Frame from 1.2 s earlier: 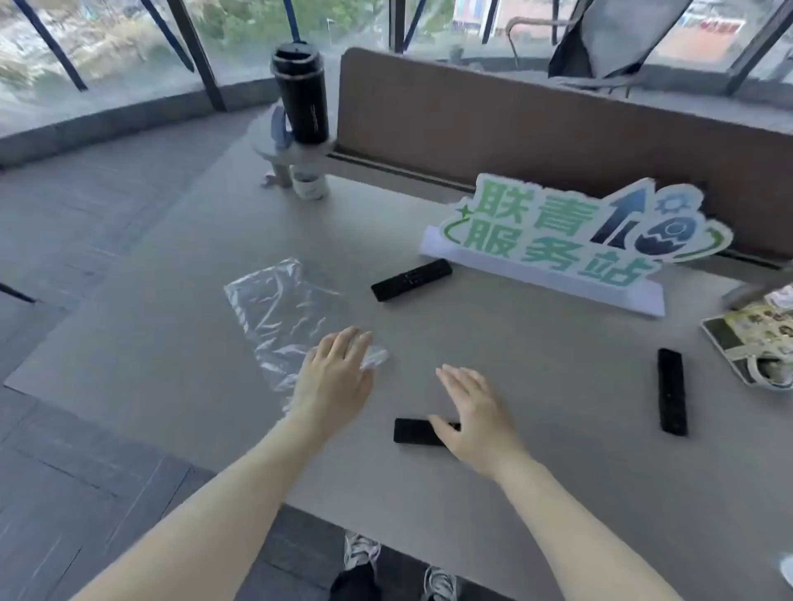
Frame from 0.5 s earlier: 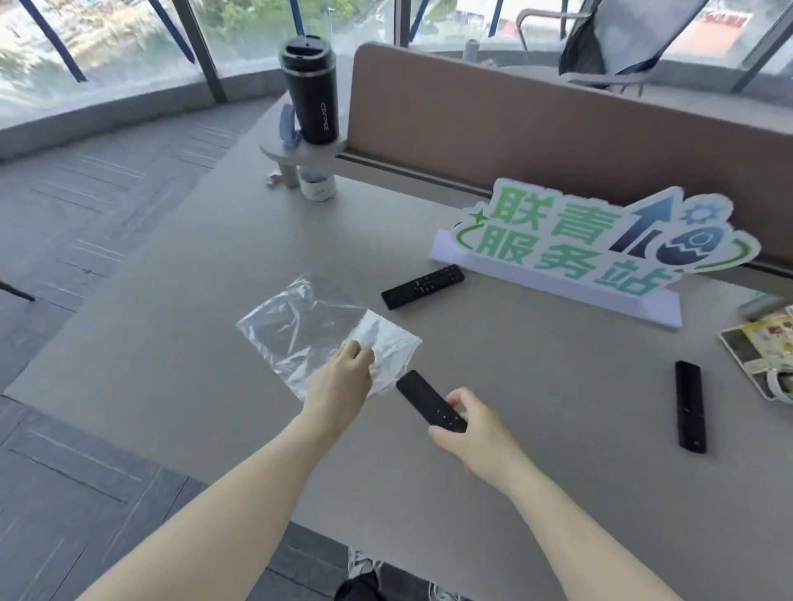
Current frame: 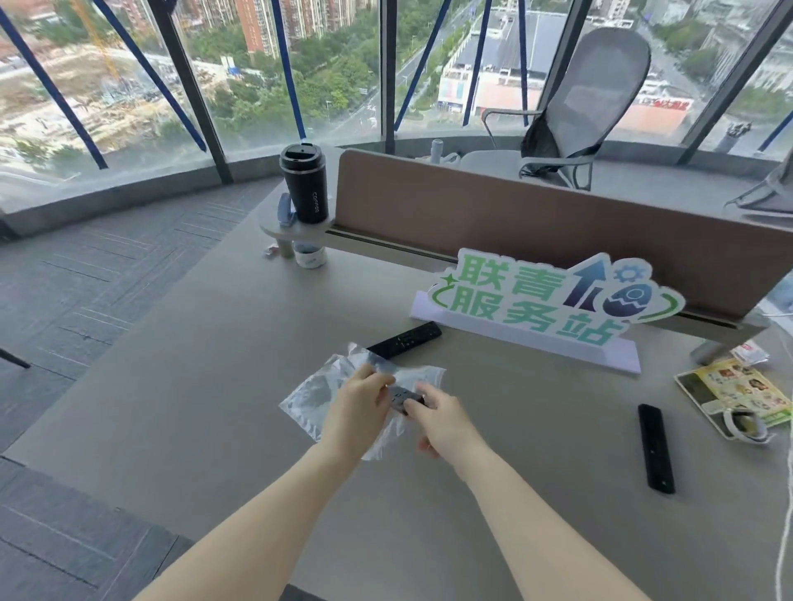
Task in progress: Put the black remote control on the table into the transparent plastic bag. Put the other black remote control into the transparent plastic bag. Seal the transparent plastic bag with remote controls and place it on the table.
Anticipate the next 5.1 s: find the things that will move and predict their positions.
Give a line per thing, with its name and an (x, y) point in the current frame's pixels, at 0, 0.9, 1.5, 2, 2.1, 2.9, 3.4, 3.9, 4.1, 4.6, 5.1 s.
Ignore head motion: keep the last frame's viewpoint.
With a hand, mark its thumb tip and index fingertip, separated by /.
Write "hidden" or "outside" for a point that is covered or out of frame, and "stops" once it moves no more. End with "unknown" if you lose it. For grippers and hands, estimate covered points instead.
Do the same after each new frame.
transparent plastic zip bag: (347, 399) (284, 342) (368, 370) (415, 368) (447, 366) (611, 439) (629, 445) (596, 430) (598, 417) (555, 393) (549, 362)
black remote control: (396, 392) (269, 358) hidden hidden hidden hidden hidden hidden hidden hidden hidden
black remote control: (404, 341) (409, 354) (390, 356) hidden hidden hidden hidden hidden hidden hidden hidden
black remote control: (655, 449) (655, 449) (655, 449) (655, 449) (655, 449) (682, 439) (655, 444) (622, 418) hidden hidden hidden
left hand: (380, 389)/(392, 386) (270, 293)/(270, 295) (379, 312)/(378, 319) (435, 314)/(434, 325) (468, 310)/(467, 319) (613, 381)/(611, 387) (631, 390)/(636, 398) (603, 375)/(605, 380) (600, 357)/(605, 363) (512, 377)/(529, 355) (501, 288)/(486, 287)
right hand: (411, 405)/(403, 395) (419, 354)/(411, 346) (405, 360)/(399, 360) (534, 357)/(512, 362) (582, 393)/(564, 388) (677, 461)/(676, 471) (663, 441)/(671, 470) (641, 411)/(660, 441) (634, 405)/(629, 422) (634, 360)/(609, 357) (646, 308)/(612, 289)

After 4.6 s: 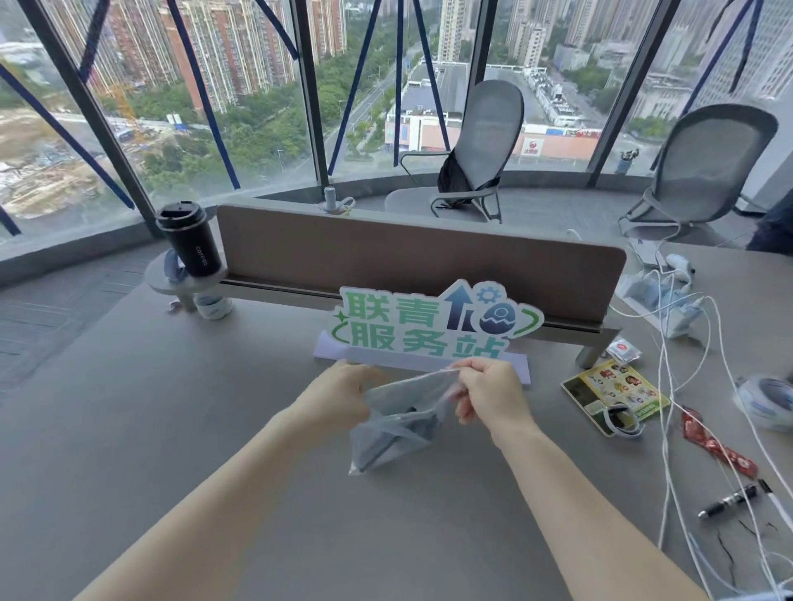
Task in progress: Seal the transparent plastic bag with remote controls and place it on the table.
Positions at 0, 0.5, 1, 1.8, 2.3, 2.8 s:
transparent plastic zip bag: (399, 419) (363, 392) (346, 353) (297, 400) (286, 381) (220, 376)
left hand: (362, 409)/(384, 385) (313, 328)/(304, 329) (304, 284)/(312, 279) (287, 314)/(289, 317) (271, 291)/(274, 296) (162, 299)/(163, 304)
right hand: (470, 377)/(449, 377) (446, 331)/(418, 317) (430, 261)/(425, 255) (296, 321)/(300, 333) (330, 306)/(335, 319) (306, 331)/(316, 346)

